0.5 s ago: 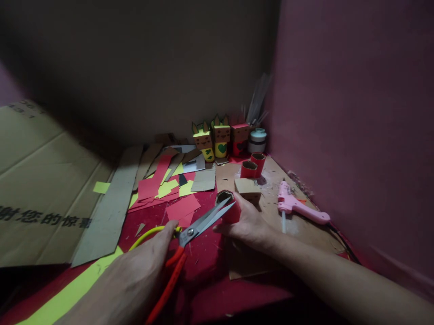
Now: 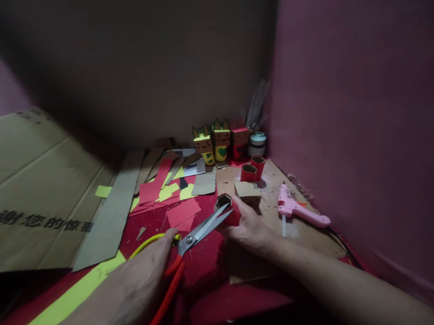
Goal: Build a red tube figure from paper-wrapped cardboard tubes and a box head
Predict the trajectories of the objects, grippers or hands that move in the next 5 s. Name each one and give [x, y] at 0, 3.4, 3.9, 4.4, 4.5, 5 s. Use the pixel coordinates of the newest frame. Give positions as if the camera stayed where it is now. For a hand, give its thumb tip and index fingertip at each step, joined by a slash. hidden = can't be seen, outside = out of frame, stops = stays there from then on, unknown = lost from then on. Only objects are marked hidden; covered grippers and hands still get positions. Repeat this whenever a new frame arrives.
scissors with red and yellow handles: [184, 245] [170, 245] [162, 225] [155, 207] [154, 203] [157, 211]
red paper-wrapped cardboard tube: [229, 210] [227, 211] [222, 229] [206, 205] [192, 194] [196, 197]
left hand: [156, 266]/[176, 233] [162, 250]/[172, 243] [187, 247]/[175, 209] unknown
right hand: [215, 230]/[220, 213] [213, 228]/[218, 210] [213, 236]/[211, 198] [220, 212]/[208, 229] [218, 234]/[209, 237] [195, 225]/[202, 179]

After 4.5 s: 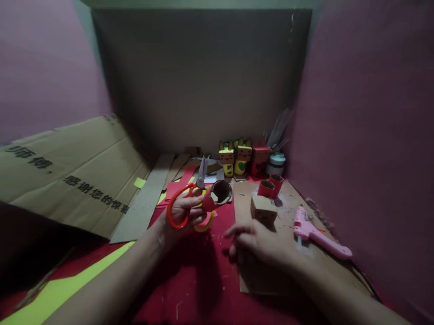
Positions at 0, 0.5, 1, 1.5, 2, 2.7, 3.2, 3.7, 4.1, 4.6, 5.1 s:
scissors with red and yellow handles: [197, 191] [199, 200] [210, 208] [201, 202] [178, 195] stops
red paper-wrapped cardboard tube: [216, 195] [217, 199] [231, 210] [234, 210] [236, 211] [230, 203] [244, 197] [243, 200] [242, 193] [242, 188] [242, 188]
red paper-wrapped cardboard tube: [267, 190] [267, 190] [267, 190] [267, 190] [267, 190] [267, 190] [267, 190] [267, 190] [266, 187] [276, 180] [255, 227]
left hand: [207, 199]/[206, 195] [210, 202]/[205, 206] [221, 217]/[218, 224] [213, 206]/[214, 215] [179, 204]/[177, 200] [233, 202]/[228, 190] [244, 202]/[245, 188] [246, 214]/[247, 205] [247, 206]/[245, 200] [235, 184]/[231, 177] [261, 239]/[262, 213]
right hand: [234, 237]/[225, 238] [216, 222]/[226, 184] [220, 215]/[226, 204] [221, 216]/[228, 206] [224, 219]/[229, 207] [221, 221]/[234, 192] [281, 183]/[282, 178] [284, 193]/[281, 182] [280, 194]/[269, 179] [286, 185]/[277, 186] [270, 220]/[256, 225]

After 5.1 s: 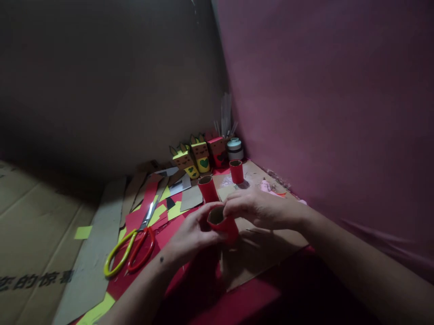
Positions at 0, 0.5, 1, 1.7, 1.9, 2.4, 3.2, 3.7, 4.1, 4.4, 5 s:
small cardboard box head: [231, 193] [231, 193] [231, 193] [232, 197] [231, 187] [211, 206] [214, 209] [215, 208] [217, 207] [212, 206] [212, 205]
left hand: [231, 234]/[228, 207] [236, 232]/[227, 212] [239, 235]/[230, 215] [233, 231]/[223, 217] [233, 229]/[223, 217] [236, 229]/[226, 212] [235, 230]/[228, 210] [236, 229]/[231, 212] [234, 230]/[201, 190] [226, 223]/[199, 187] [223, 216]/[208, 187]
right hand: [232, 213]/[219, 226] [240, 237]/[225, 201] [234, 239]/[218, 209] [236, 201]/[222, 187] [231, 186]/[226, 175] [217, 211]/[205, 193] [221, 230]/[205, 195] [221, 231]/[204, 194] [221, 232]/[205, 195] [219, 236]/[202, 193] [218, 241]/[209, 214]

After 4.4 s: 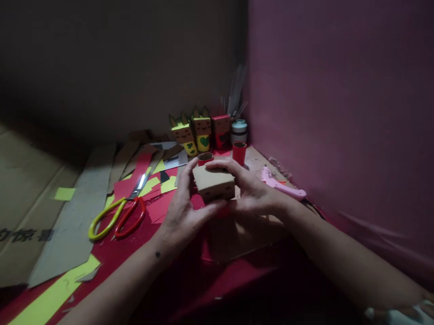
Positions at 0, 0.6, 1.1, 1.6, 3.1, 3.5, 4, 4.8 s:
red paper-wrapped cardboard tube: hidden hidden [228, 205] [226, 205] hidden [224, 207] [224, 192] [231, 170]
small cardboard box head: [214, 182] [215, 182] [215, 183] [218, 183] [219, 185] [216, 186] [190, 168] [216, 197]
left hand: [227, 201]/[201, 161] [224, 194]/[210, 163] [224, 207]/[202, 159] [218, 194]/[200, 157] [229, 205]/[211, 162] [222, 202]/[208, 163] [195, 181]/[194, 160] [221, 213]/[216, 189]
right hand: [218, 212]/[205, 167] [214, 218]/[207, 192] [212, 218]/[206, 199] [216, 218]/[207, 202] [213, 219]/[206, 200] [213, 220]/[206, 202] [219, 206]/[215, 188] [249, 163]/[248, 148]

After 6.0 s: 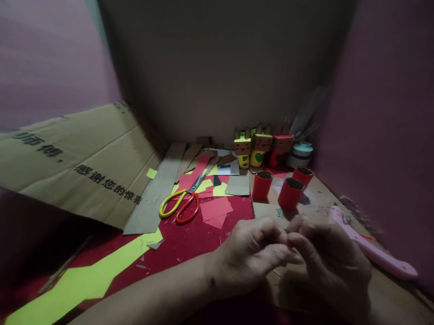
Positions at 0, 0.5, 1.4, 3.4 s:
left hand: [299, 256]/[285, 255] outside outside unknown
right hand: [292, 238]/[298, 244] [298, 228]/[304, 246] [315, 218]/[313, 234] [305, 215]/[301, 204]

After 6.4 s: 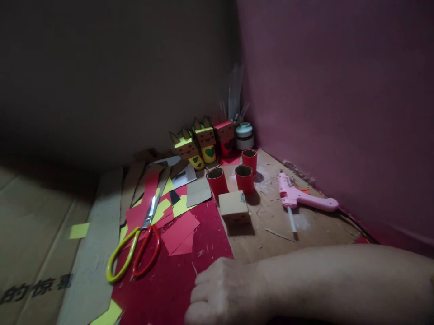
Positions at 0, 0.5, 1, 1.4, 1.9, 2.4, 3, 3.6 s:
small cardboard box head: [234, 209] [234, 209] [234, 209] [234, 209] [234, 209] [240, 210] [244, 214] [246, 225]
small red paper sheet: [180, 231] [180, 231] [180, 231] [180, 231] [181, 226] [159, 209] [224, 232] [233, 227]
right hand: outside/[200, 324] outside outside/[198, 321] outside [206, 323]/outside [239, 216]/[224, 184] [249, 228]/[226, 193] [250, 239]/[229, 201]

